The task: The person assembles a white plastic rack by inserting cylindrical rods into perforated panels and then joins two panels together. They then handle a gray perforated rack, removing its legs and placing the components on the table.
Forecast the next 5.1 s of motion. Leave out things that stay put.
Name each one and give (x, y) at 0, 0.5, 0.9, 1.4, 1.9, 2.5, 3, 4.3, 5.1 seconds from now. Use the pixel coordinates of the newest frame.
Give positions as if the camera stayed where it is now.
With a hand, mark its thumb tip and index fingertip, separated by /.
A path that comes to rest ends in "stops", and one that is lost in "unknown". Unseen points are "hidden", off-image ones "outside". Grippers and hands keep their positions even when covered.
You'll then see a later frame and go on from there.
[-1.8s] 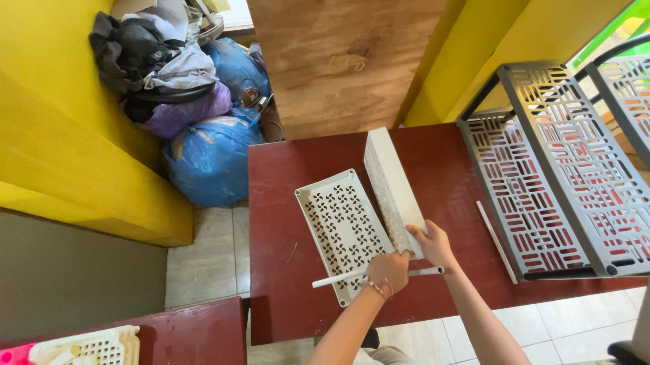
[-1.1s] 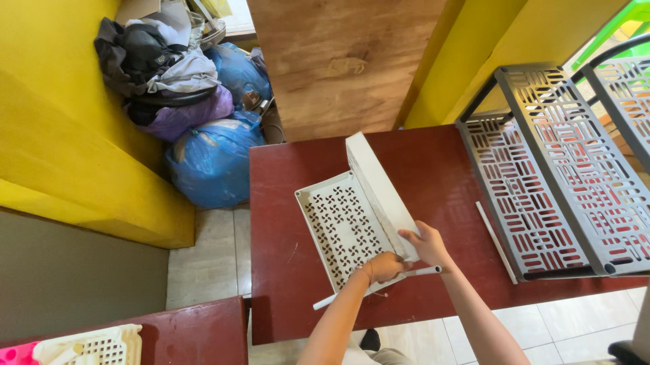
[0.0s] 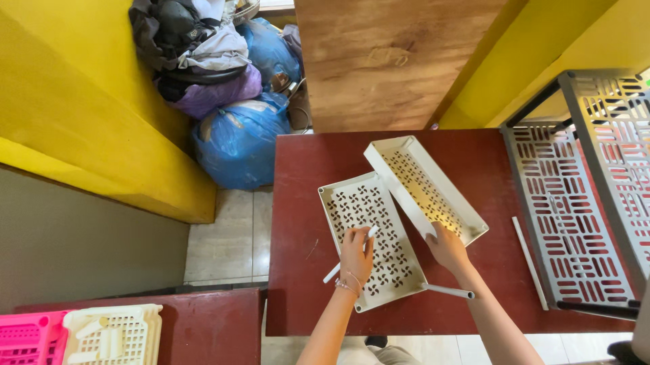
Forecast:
white perforated tray: (425, 195) (435, 197) (439, 206) (432, 216) stops
white plastic rod: (347, 260) (361, 251) (387, 239) (384, 224) (431, 216) (415, 220) (402, 223) stops
white plastic rod: (530, 263) (530, 263) (530, 263) (530, 263) (530, 263) (530, 263) (517, 267) hidden hidden
gray perforated rack: (599, 195) (599, 195) (599, 195) (599, 195) (599, 195) (599, 195) (599, 195) (637, 206) (640, 196)
left hand: (372, 239)/(371, 232) (378, 237)/(377, 231) (392, 235)/(392, 227) (364, 206)/(362, 200) (430, 264)/(423, 234) (424, 311)/(438, 272) (424, 290)/(431, 282) (417, 295)/(429, 289) (430, 285)/(426, 252)
right hand: (426, 235)/(433, 224) (426, 245)/(430, 238) (422, 254)/(422, 250) (433, 234)/(423, 229) (443, 245)/(444, 246) (508, 272)/(523, 257) (509, 282)/(517, 270) (534, 291)/(554, 261) (501, 297)/(506, 280)

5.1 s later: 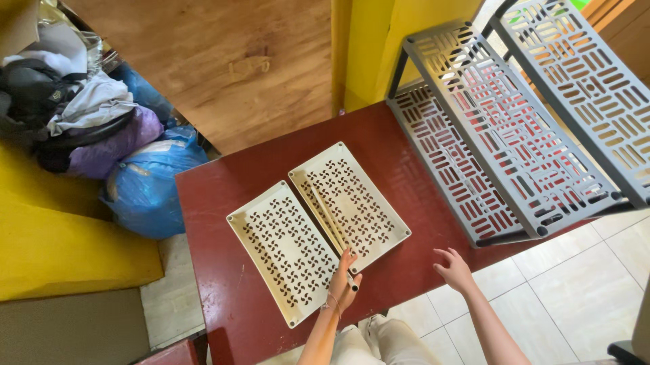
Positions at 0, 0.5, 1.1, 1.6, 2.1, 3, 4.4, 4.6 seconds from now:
white perforated tray: (286, 250) (286, 250) (286, 250) (286, 250) (286, 250) (286, 250) (306, 250) (303, 249)
white plastic rod: (351, 281) (351, 281) (351, 281) (351, 281) (351, 281) (351, 281) (376, 282) (376, 281)
gray perforated rack: (513, 132) (513, 132) (541, 127) (539, 131) (531, 130) (528, 129) (510, 128) (510, 128)
left hand: (360, 278)/(348, 248) (379, 266)/(361, 252) (536, 257)/(526, 231) (549, 248)/(542, 236) (558, 251)/(554, 240) (539, 245)/(537, 234) (369, 290)/(368, 282) (376, 294)/(364, 278)
right hand: (433, 264)/(435, 246) (479, 259)/(491, 254) (487, 252)/(488, 244) (506, 258)/(512, 245) (495, 249)/(496, 233) (474, 270)/(471, 256) (362, 291)/(363, 280) (356, 283)/(363, 288)

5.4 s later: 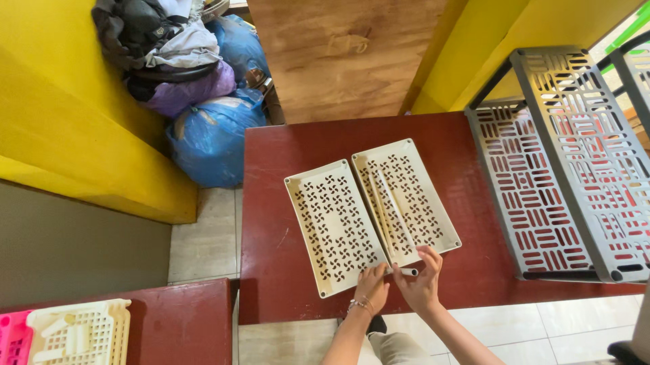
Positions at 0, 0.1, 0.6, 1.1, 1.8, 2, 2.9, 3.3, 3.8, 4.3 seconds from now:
white perforated tray: (335, 227) (334, 227) (337, 228) (329, 225) (327, 225) (327, 226) (328, 225) (327, 227) (327, 227) (323, 219)
white plastic rod: (403, 271) (403, 271) (403, 271) (402, 271) (401, 274) (399, 275) (403, 278) (416, 268) (423, 264) (409, 263)
left hand: (388, 286)/(385, 267) (385, 286)/(382, 268) (358, 289)/(352, 274) (335, 285)/(335, 282) (338, 286)/(335, 279) (344, 290)/(335, 278) (345, 291)/(336, 290) (347, 289)/(343, 290) (346, 289)/(345, 291) (330, 279)/(329, 280)
right hand: (395, 266)/(419, 253) (396, 277)/(416, 271) (382, 308)/(370, 288) (378, 277)/(377, 266) (381, 278)/(383, 275) (384, 277)/(385, 275) (388, 281)/(389, 278) (390, 276)/(390, 275) (390, 270)/(390, 272) (384, 272)/(384, 272)

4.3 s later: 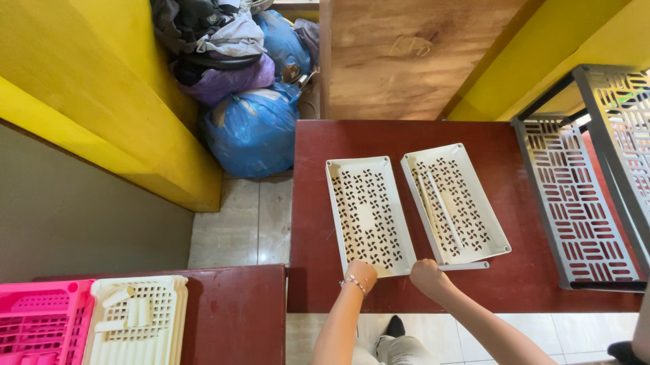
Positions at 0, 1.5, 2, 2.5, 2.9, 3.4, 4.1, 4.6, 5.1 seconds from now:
white perforated tray: (369, 217) (370, 217) (378, 220) (374, 220) (375, 222) (351, 229) stops
white plastic rod: (457, 267) (459, 261) (478, 268) (468, 266) (477, 269) (476, 242) (455, 214) (366, 233) (366, 233)
left hand: (368, 277)/(366, 279) (382, 282)/(374, 279) (381, 282)/(378, 285) (376, 281)/(373, 282) (382, 287)/(375, 284) (464, 268)/(460, 261) (444, 269)/(437, 244) (432, 271)/(428, 249) (422, 267)/(418, 248)
right hand: (425, 275)/(424, 274) (429, 271)/(428, 272) (430, 271)/(430, 272) (429, 274)/(428, 275) (427, 249)/(424, 239) (464, 214)/(465, 205) (452, 248)/(450, 232) (481, 254)/(486, 230) (480, 259)/(482, 243)

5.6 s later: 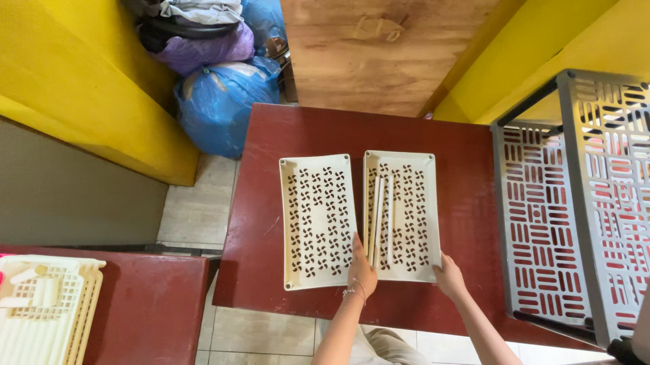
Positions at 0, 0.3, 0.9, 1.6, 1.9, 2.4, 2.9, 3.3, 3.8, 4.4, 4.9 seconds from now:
white perforated tray: (401, 217) (395, 208) (319, 220) (316, 225) (319, 224) (322, 223) (319, 224) (318, 224) (319, 224) (310, 223) (271, 241)
white perforated tray: (319, 221) (319, 221) (319, 221) (319, 221) (319, 221) (319, 221) (326, 221) (332, 221) (340, 221) (334, 217) (303, 218)
left hand: (369, 269)/(353, 237) (370, 261)/(354, 234) (297, 276)/(286, 248) (296, 279)/(284, 251) (298, 277)/(285, 248) (296, 266)/(286, 246) (296, 265)/(292, 248) (295, 268)/(293, 250) (299, 261)/(284, 246) (298, 268)/(291, 251) (273, 289)/(261, 274)
right hand: (433, 264)/(435, 246) (438, 253)/(437, 236) (372, 260)/(375, 243) (366, 264)/(369, 247) (367, 264)/(371, 246) (358, 263)/(368, 243) (360, 266)/(359, 248) (361, 266)/(361, 246) (355, 264)/(358, 244) (363, 266)/(355, 241) (342, 263)/(329, 242)

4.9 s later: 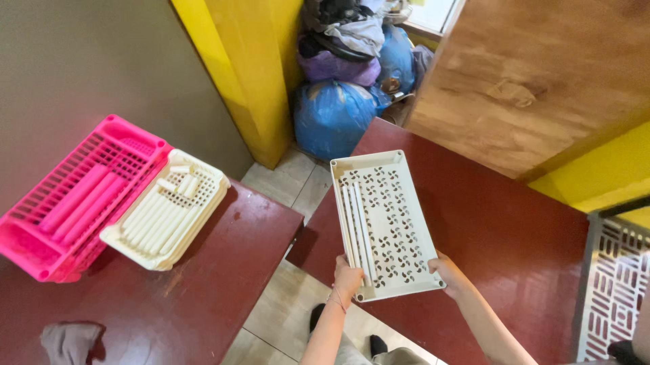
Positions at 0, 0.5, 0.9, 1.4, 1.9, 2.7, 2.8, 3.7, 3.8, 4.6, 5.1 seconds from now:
white perforated tray: (385, 225) (350, 255) (279, 296) (219, 318) (202, 300) (198, 302) (197, 303) (193, 331) (190, 332) (139, 306) (135, 303)
white perforated tray: (385, 228) (352, 276) (271, 328) (196, 352) (173, 327) (160, 322) (157, 323) (152, 354) (149, 355) (101, 329) (95, 328)
gray cloth: (71, 343) (71, 343) (71, 343) (71, 343) (71, 343) (71, 343) (64, 331) outside outside outside outside
left hand: (361, 271)/(350, 255) (345, 316)/(330, 300) (289, 364)/(273, 355) outside (208, 359)/(200, 356) (140, 327)/(132, 317) (135, 325)/(124, 319) outside outside outside/(88, 358) outside/(81, 356)
right hand: (432, 272)/(419, 251) (412, 286)/(391, 267) (348, 307)/(328, 289) (286, 308)/(268, 296) (269, 291)/(252, 279) (255, 290)/(238, 273) (254, 290)/(237, 273) (248, 300)/(229, 287) (245, 301)/(226, 288) (210, 295)/(194, 281) (202, 292)/(194, 278)

